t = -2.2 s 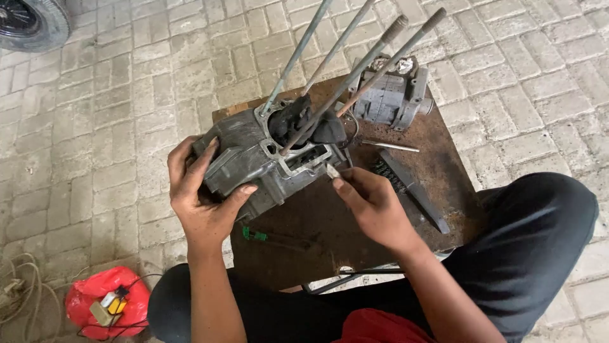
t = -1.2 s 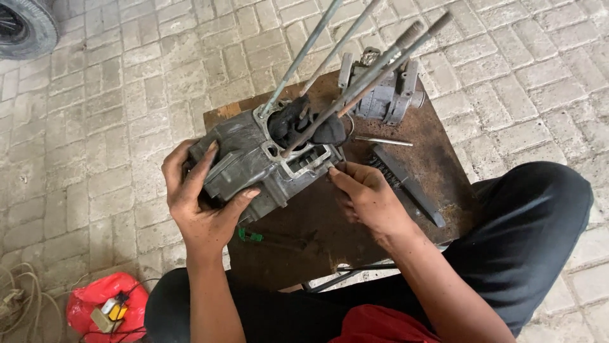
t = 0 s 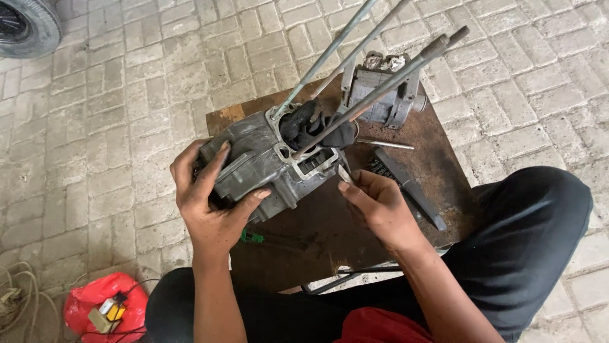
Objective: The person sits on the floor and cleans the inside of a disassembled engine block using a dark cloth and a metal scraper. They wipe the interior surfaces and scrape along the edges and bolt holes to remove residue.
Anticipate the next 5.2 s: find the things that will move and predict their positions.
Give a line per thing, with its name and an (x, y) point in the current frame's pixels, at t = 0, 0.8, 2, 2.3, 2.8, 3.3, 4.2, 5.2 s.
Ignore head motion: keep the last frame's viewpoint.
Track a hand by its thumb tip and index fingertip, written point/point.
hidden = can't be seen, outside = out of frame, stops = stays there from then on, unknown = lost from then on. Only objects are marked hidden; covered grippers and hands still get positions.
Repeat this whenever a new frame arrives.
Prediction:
grey engine block with four long studs: (269, 158) (256, 156) (256, 161) (254, 153) (261, 139) (266, 138) (262, 157) (252, 167)
small metal scraper blade: (344, 175) (338, 155) (340, 157) (331, 162) (315, 186) (319, 180) (317, 183) (313, 187)
left hand: (269, 186)/(228, 146) (249, 183)/(209, 143) (251, 188)/(212, 149) (238, 173)/(207, 123) (244, 126)/(221, 94) (240, 134)/(239, 103) (240, 172)/(248, 142) (248, 158)/(253, 167)
right hand: (344, 180)/(340, 195) (347, 154)/(346, 185) (343, 159)/(353, 182) (333, 163)/(345, 187) (318, 188)/(336, 212) (323, 181)/(332, 209) (319, 187)/(318, 210) (319, 186)/(326, 218)

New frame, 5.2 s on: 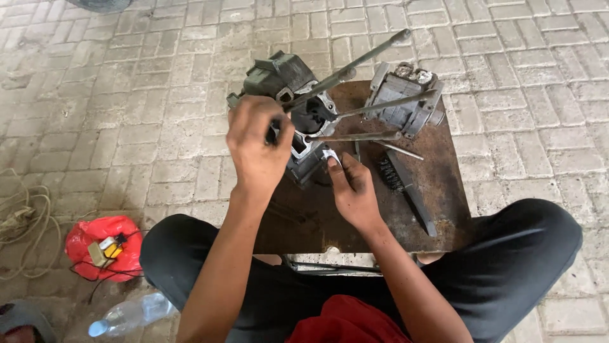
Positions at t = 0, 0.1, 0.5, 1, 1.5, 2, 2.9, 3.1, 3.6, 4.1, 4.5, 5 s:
small metal scraper blade: (330, 155) (330, 157) (330, 158) (329, 160) (336, 158) (331, 157) (342, 147) (339, 141) (326, 152) (334, 150) stops
left hand: (284, 110)/(288, 116) (292, 118)/(299, 126) (293, 140)/(305, 116) (291, 135)/(298, 119) (310, 140)/(304, 120) (306, 142)/(306, 130) (304, 141)/(313, 120) (307, 164)/(309, 126) (302, 187)/(303, 134) (321, 178)/(317, 131) stops
right hand: (336, 155)/(335, 185) (335, 156)/(338, 188) (335, 160)/(334, 187) (334, 161)/(333, 187) (343, 165)/(330, 182) (334, 162)/(327, 177) (350, 149)/(339, 163) (348, 141)/(337, 163) (320, 158)/(318, 166) (330, 153)/(329, 158) stops

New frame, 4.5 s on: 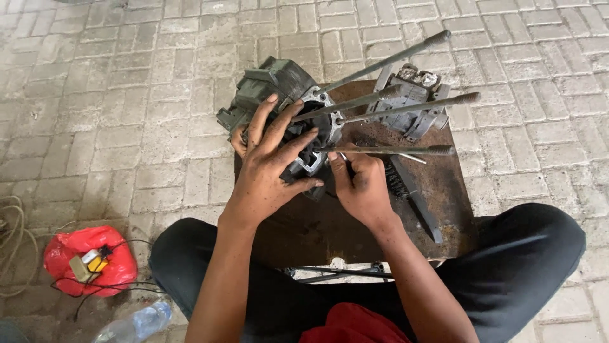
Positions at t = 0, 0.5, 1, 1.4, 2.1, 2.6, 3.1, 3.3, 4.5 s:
right hand: (333, 158)/(331, 160) (333, 159)/(332, 161) (333, 159)/(333, 163) (330, 167)/(331, 173) (332, 163)/(331, 171) (331, 164)/(334, 178) (335, 161)/(330, 161) (335, 159)/(333, 163) (329, 165)/(332, 179)

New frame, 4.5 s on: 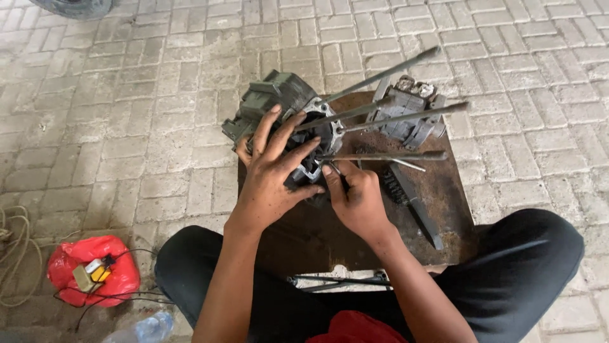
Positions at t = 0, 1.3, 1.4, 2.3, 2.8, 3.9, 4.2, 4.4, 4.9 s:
left hand: (328, 191)/(321, 145) (310, 192)/(320, 146) stops
right hand: (328, 171)/(331, 185) (335, 170)/(335, 183) (335, 170)/(335, 182) (335, 170)/(338, 187) (334, 171)/(339, 192) (331, 173)/(329, 184) (336, 169)/(331, 173) stops

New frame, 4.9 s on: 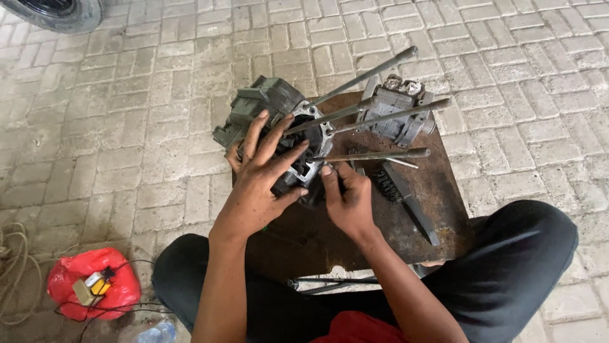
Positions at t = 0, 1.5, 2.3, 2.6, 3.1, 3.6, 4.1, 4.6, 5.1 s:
small metal scraper blade: (328, 167) (317, 185) (321, 180) (320, 182) (317, 186) (320, 183) (331, 165) (329, 168) (337, 162)
right hand: (325, 170)/(321, 176) (315, 188)/(319, 201) (318, 183)/(327, 200) (318, 185)/(326, 202) (314, 188)/(315, 198) (318, 185)/(321, 199) (329, 167)/(327, 182) (327, 170)/(330, 188) (336, 164)/(332, 178)

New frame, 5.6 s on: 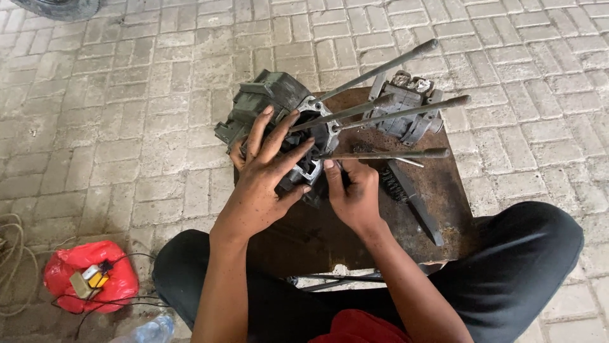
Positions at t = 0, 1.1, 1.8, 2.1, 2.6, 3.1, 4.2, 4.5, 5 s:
grey engine block with four long studs: (278, 131) (278, 133) (270, 133) (270, 135) (274, 138) (274, 137) (281, 155) stops
small metal scraper blade: (332, 162) hidden (345, 209) (351, 209) (361, 209) (336, 186) (333, 196) (329, 195) (334, 193)
left hand: (306, 190)/(315, 146) (313, 192)/(315, 146) (316, 185)/(312, 140) (312, 187)/(311, 143) (317, 191)/(312, 148) (308, 186)/(316, 137) (316, 192)/(319, 170) (305, 193)/(320, 165) (298, 190)/(319, 164)
right hand: (329, 163)/(328, 173) (375, 232)/(370, 237) (355, 223)/(347, 211) (358, 227)/(359, 225) (369, 214)/(365, 216) (338, 197)/(339, 204) (334, 204)/(323, 206) (328, 202)/(320, 211) (333, 199)/(325, 208)

